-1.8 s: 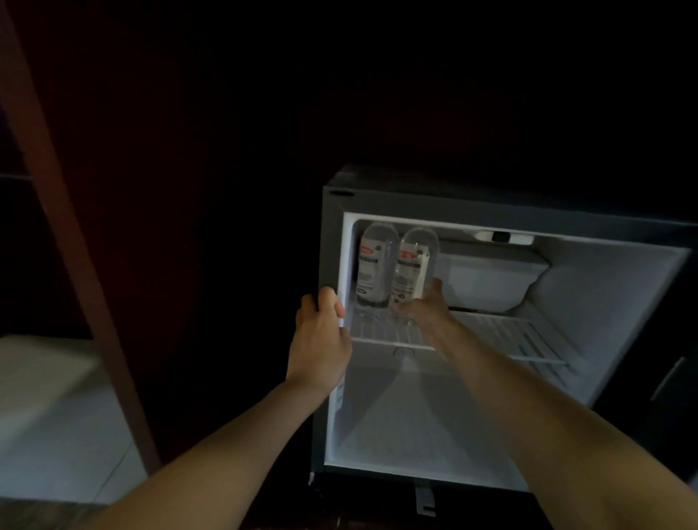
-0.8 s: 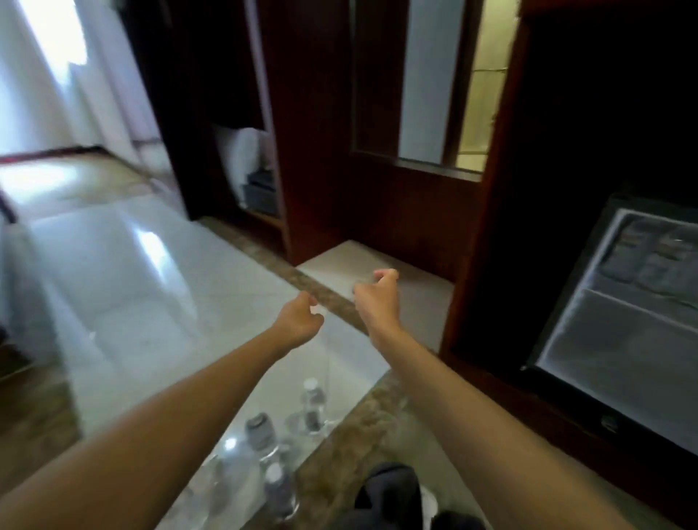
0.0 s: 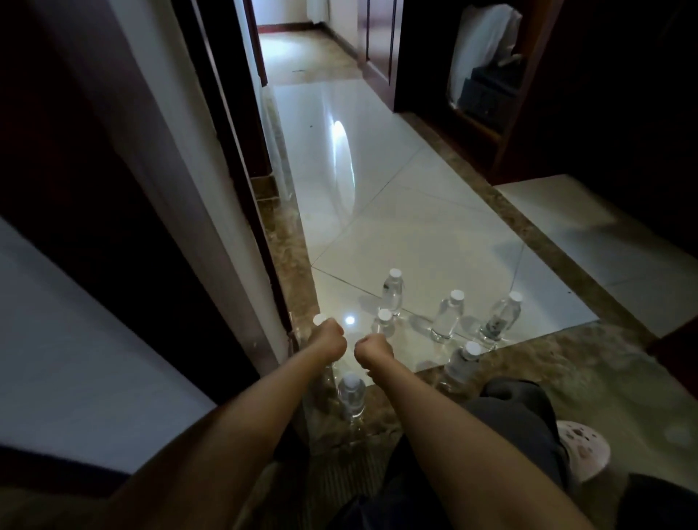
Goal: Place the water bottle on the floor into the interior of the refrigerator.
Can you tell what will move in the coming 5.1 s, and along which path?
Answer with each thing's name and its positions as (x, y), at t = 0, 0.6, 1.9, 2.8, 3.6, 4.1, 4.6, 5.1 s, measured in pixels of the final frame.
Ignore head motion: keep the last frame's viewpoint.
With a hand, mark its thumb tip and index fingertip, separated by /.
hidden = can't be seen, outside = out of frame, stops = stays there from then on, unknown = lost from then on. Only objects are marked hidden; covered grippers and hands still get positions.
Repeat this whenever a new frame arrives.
clear water bottle with white cap: (351, 394) (350, 392) outside outside outside outside outside outside
left hand: (335, 336)/(339, 333) (343, 375)/(347, 374) outside outside outside outside outside outside
right hand: (362, 349)/(360, 347) (352, 383)/(347, 388) outside outside outside outside outside outside

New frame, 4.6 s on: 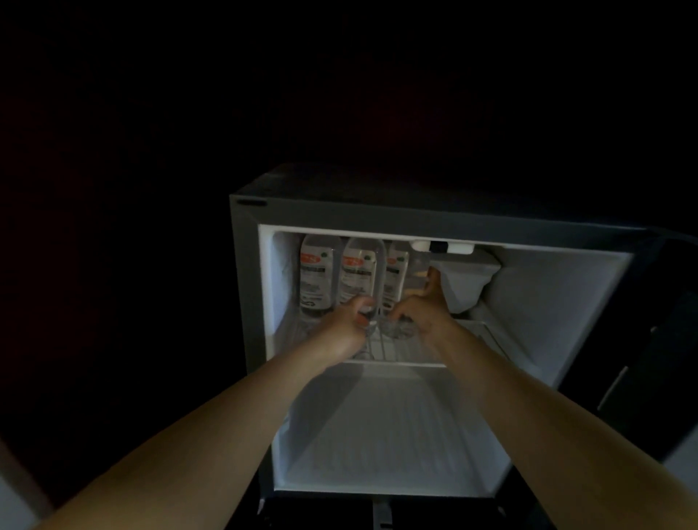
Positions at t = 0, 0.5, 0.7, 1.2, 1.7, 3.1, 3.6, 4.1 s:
clear water bottle with white cap: (402, 284) (414, 293) (400, 286) (395, 286) (400, 284) hidden hidden hidden
left hand: (362, 327)/(376, 303) (359, 316)/(375, 304) (359, 320)/(374, 307) (349, 317)/(366, 310) (357, 337)/(372, 326) unknown
right hand: (387, 315)/(412, 269) (393, 311)/(401, 283) (381, 306)/(387, 274) (397, 315)/(398, 276) (393, 333)/(397, 299) unknown

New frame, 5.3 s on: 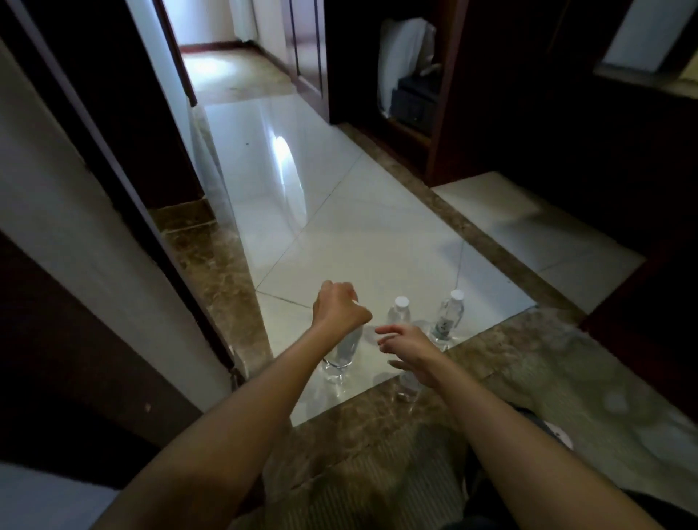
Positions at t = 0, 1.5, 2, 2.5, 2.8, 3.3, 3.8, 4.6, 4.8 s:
clear water bottle with white cap: (345, 340) outside outside outside outside outside stops
left hand: (363, 310)/(356, 299) outside outside outside outside outside (667, 249)/(660, 265) (424, 349)/(418, 339) (431, 360)/(426, 344)
right hand: (384, 347)/(373, 333) outside outside outside outside outside outside (443, 353)/(436, 356) (446, 364)/(436, 362)

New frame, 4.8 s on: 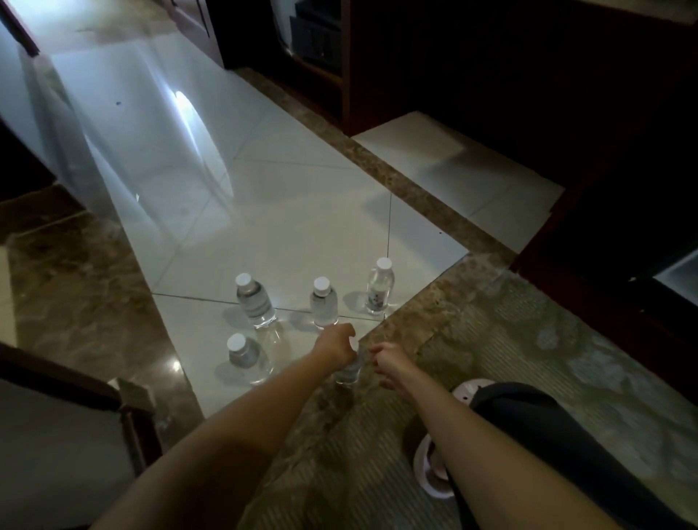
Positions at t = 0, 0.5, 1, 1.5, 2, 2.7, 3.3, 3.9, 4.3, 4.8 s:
clear water bottle with white cap: (348, 362) (349, 366) (487, 296) outside outside outside outside outside outside outside
left hand: (358, 352)/(353, 331) (365, 356)/(359, 337) (525, 266)/(520, 246) outside outside outside outside outside outside (560, 160)/(585, 161)
right hand: (376, 352)/(367, 348) (395, 360)/(383, 351) (488, 317)/(474, 283) outside outside outside outside outside outside (656, 177)/(655, 177)

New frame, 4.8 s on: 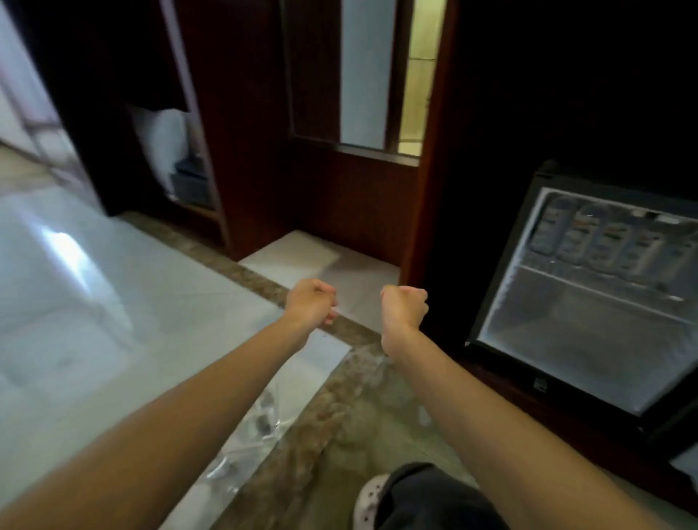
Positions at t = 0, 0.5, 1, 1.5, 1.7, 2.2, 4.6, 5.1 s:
clear water bottle with white cap: hidden outside outside outside (118, 527) (287, 358) (520, 294) (523, 289)
left hand: (327, 297)/(339, 297) (122, 466)/(138, 467) outside/(77, 522) outside/(109, 517) (145, 495)/(145, 482) (296, 331)/(302, 325) (513, 314)/(512, 304) (484, 336)/(492, 336)
right hand: (390, 296)/(397, 293) (185, 451)/(180, 451) outside outside/(157, 509) (190, 514)/(192, 491) (283, 385)/(297, 346) (529, 294)/(529, 287) (521, 331)/(523, 324)

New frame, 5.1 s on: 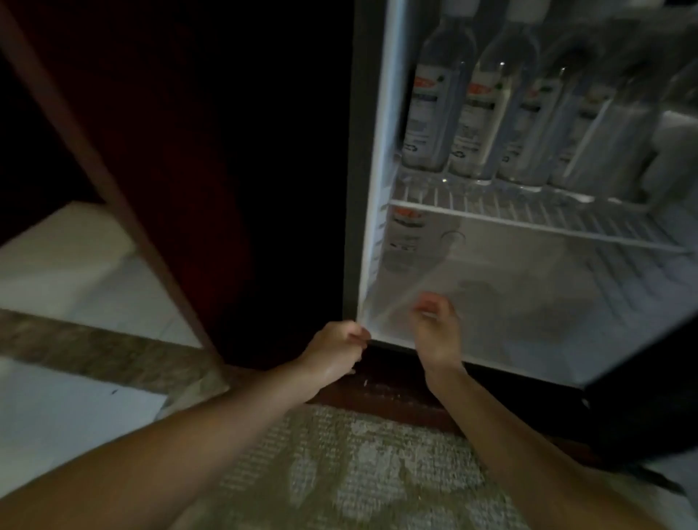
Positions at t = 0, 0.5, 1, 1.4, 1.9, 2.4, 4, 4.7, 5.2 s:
clear water bottle with white cap: outside outside outside outside outside (353, 467) (435, 245) (406, 278) hidden
left hand: (354, 346)/(370, 337) outside outside outside outside (363, 421)/(389, 433) (410, 282)/(400, 263) (122, 497)/(142, 475) outside
right hand: (414, 313)/(415, 298) (116, 511)/(112, 503) outside outside outside (360, 497)/(332, 437) (428, 265)/(438, 249) (224, 458)/(224, 438) outside

